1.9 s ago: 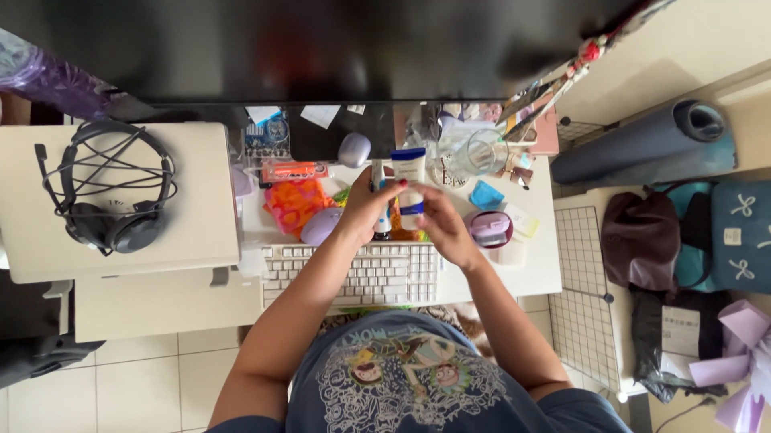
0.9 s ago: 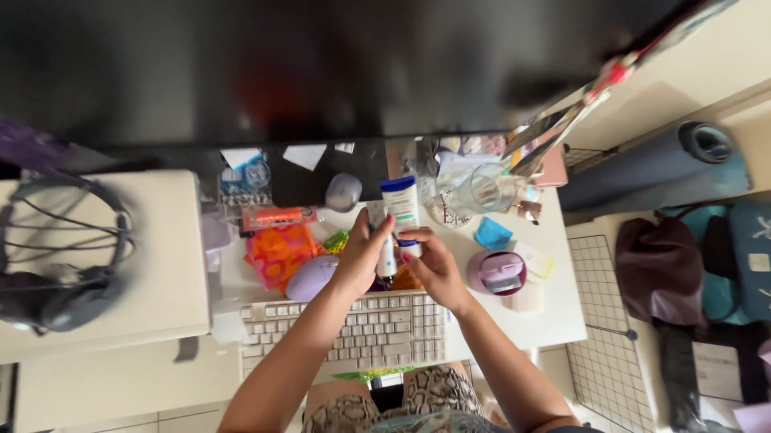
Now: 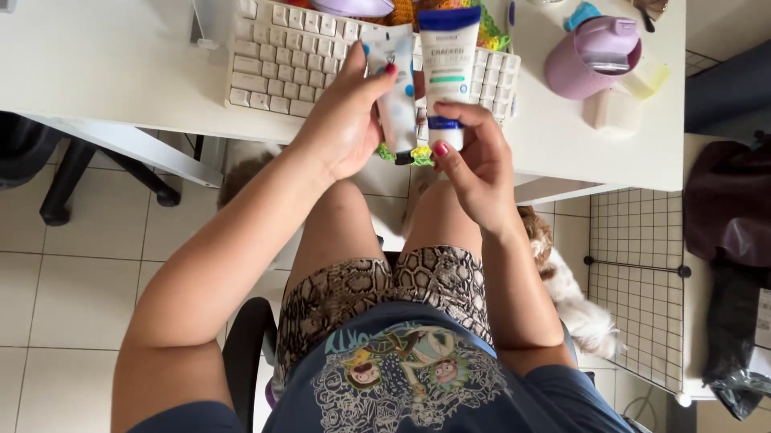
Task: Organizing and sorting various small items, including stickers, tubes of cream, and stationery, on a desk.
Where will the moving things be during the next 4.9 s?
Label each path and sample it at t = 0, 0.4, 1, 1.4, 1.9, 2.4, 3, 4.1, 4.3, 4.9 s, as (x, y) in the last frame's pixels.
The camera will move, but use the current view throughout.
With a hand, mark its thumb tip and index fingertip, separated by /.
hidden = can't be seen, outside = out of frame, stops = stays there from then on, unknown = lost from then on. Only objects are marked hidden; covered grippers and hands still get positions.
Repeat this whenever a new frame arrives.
white cream tube with dark blue bands: (448, 75) (452, 56) outside outside outside outside outside outside stops
white tube with blue dots and black cap: (393, 87) (406, 90) (421, 5) outside outside outside outside outside stops
left hand: (391, 68)/(397, 37) (406, 88)/(407, 72) (425, 13)/outside outside outside outside outside outside outside outside
right hand: (436, 146)/(441, 110) (443, 130)/(447, 94) (477, 43)/(472, 5) outside outside outside outside outside outside outside

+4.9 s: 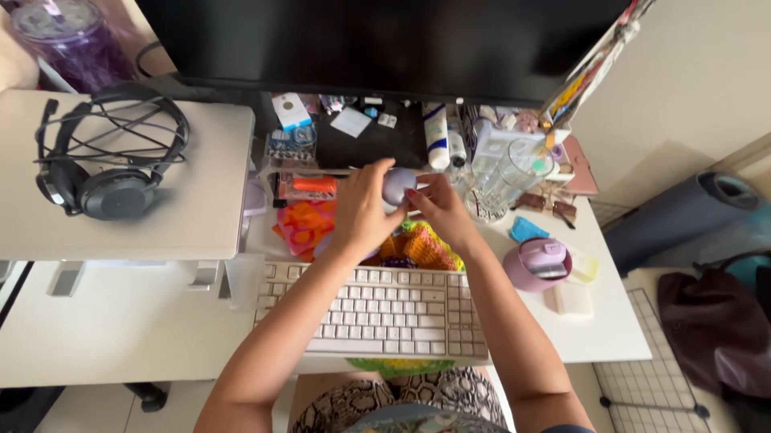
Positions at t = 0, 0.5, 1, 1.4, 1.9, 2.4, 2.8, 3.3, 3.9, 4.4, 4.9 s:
rounded lavender earbud case: (399, 185) (448, 232) (552, 233) (571, 215) (573, 211) (559, 222) (581, 210) (550, 160) (539, 161) (570, 147) hidden
left hand: (404, 203)/(390, 160) (434, 249)/(441, 214) (525, 254)/(531, 218) (544, 232)/(545, 200) (526, 195)/(528, 183) (539, 234)/(532, 209) (557, 224)/(556, 194) (543, 219)/(542, 207) (542, 224)/(534, 208) (499, 249)/(494, 237) (348, 251)/(339, 225)
right hand: (414, 195)/(419, 178) (447, 246)/(455, 221) (530, 258)/(546, 229) (545, 241)/(557, 208) (565, 228)/(567, 203) (552, 239)/(557, 221) (570, 231)/(580, 206) (549, 170)/(559, 152) (538, 166)/(547, 155) (549, 192)/(551, 172) (417, 244)/(407, 226)

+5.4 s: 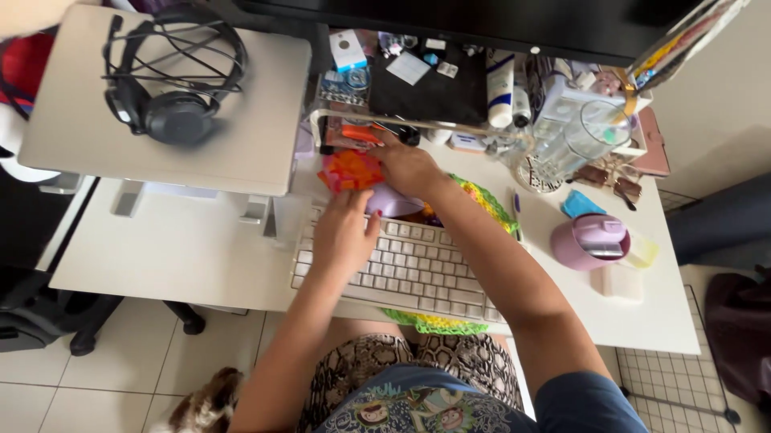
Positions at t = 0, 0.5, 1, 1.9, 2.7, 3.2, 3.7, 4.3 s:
orange sticker pack with round logo: (360, 133) (397, 160) (463, 168) stops
clear pink bag of stickers: (346, 137) (346, 137) (356, 134) (455, 166) (486, 205) stops
orange and pink patterned pouch: (352, 171) (352, 171) (352, 171) (352, 171) (352, 171) (352, 171) (342, 169) (383, 154)
flat black rectangular device: (404, 135) (404, 135) (404, 135) (404, 135) (383, 130) (363, 132) stops
left hand: (376, 214)/(369, 192) (375, 215)/(367, 191) (376, 219)/(365, 193) (381, 222)/(371, 196) (384, 224)/(371, 193) (381, 223)/(371, 193) (385, 212)/(373, 189) (395, 213)/(382, 187)
right hand: (385, 167)/(369, 154) (423, 201)/(402, 172) (353, 173)/(340, 155) (447, 227)/(448, 192) (396, 158)/(388, 121) (378, 155)/(383, 134) (357, 166)/(366, 148) (400, 141)/(392, 140)

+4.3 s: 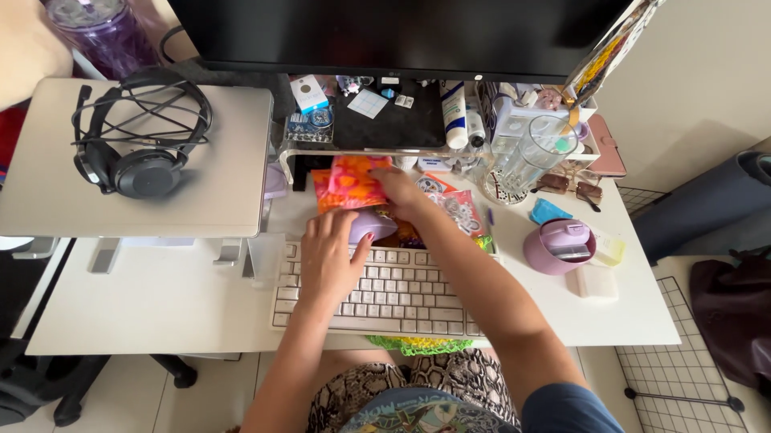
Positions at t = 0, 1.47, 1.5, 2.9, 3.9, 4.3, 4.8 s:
orange and pink patterned pouch: (353, 183) (397, 233) stops
white square sticker with round blue design: (367, 103) (379, 103) (380, 102) (419, 182) (422, 205) (427, 209) (400, 182)
left hand: (367, 235)/(351, 213) (382, 124)/(374, 102) (383, 123)/(374, 100) (394, 195)/(396, 187) (406, 209)/(399, 188) (412, 213)/(404, 190) (369, 176)/(366, 156)
right hand: (369, 170)/(362, 169) (430, 137)/(427, 122) (429, 137)/(426, 123) (436, 196)/(432, 198) (452, 214)/(469, 174) (443, 221)/(467, 172) (409, 188)/(409, 184)

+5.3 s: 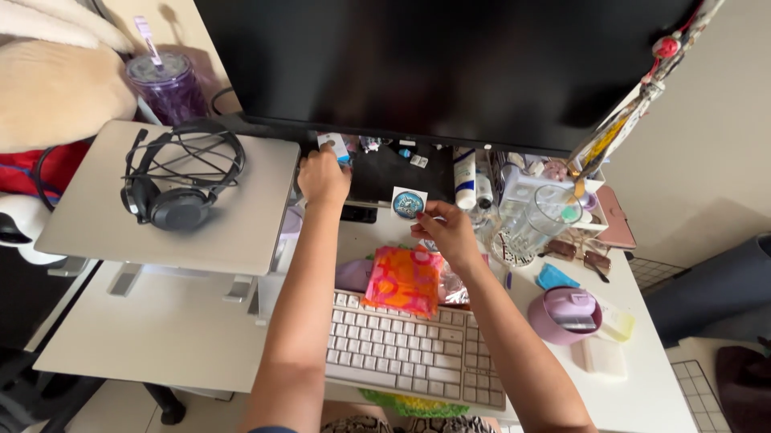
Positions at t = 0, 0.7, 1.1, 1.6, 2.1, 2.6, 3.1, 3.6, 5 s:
white square sticker with round blue design: (408, 203) (338, 170) (332, 176) (335, 172) (342, 167) stops
small white and blue box: (335, 148) (308, 141) (313, 151) (319, 151) (336, 144) (328, 142) (359, 203) (418, 261) (473, 280)
left hand: (346, 169)/(328, 153) (307, 143)/(304, 129) (307, 151)/(313, 138) (311, 157)/(319, 144) (333, 171)/(335, 171) (333, 201)/(333, 178) (358, 229)/(355, 222) (403, 280)/(400, 270) (454, 305)/(461, 263)
right hand: (422, 215)/(416, 208) (349, 172)/(353, 153) (338, 182)/(341, 165) (343, 185)/(343, 165) (360, 163)/(357, 152) (323, 159)/(343, 135) (362, 245)/(386, 198) (440, 280)/(442, 254) (488, 303)/(493, 276)

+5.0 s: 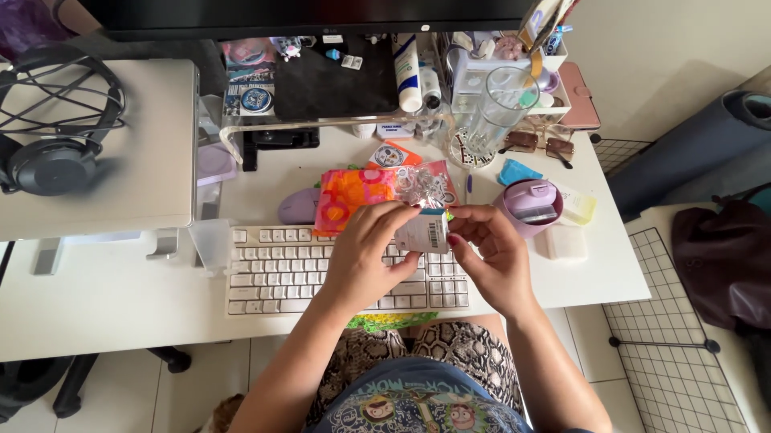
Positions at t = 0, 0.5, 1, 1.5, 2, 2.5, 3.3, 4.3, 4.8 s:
small white and blue box: (423, 231) (426, 235) (411, 234) (416, 235) (428, 260) (429, 263) (444, 248) (590, 95) (567, 58)
left hand: (414, 251)/(413, 206) (435, 266)/(408, 201) (430, 250)/(406, 212) (430, 269)/(391, 227) (426, 297)/(417, 224) (435, 282)/(433, 233) (455, 245)/(449, 211) (528, 94)/(527, 95) (518, 99)/(509, 93)
right hand: (452, 242)/(455, 212) (450, 235)/(439, 214) (421, 255)/(432, 242) (432, 256)/(447, 244) (434, 259)/(451, 261) (463, 285)/(470, 256) (440, 289)/(459, 239) (602, 103)/(614, 90) (563, 71)/(576, 54)

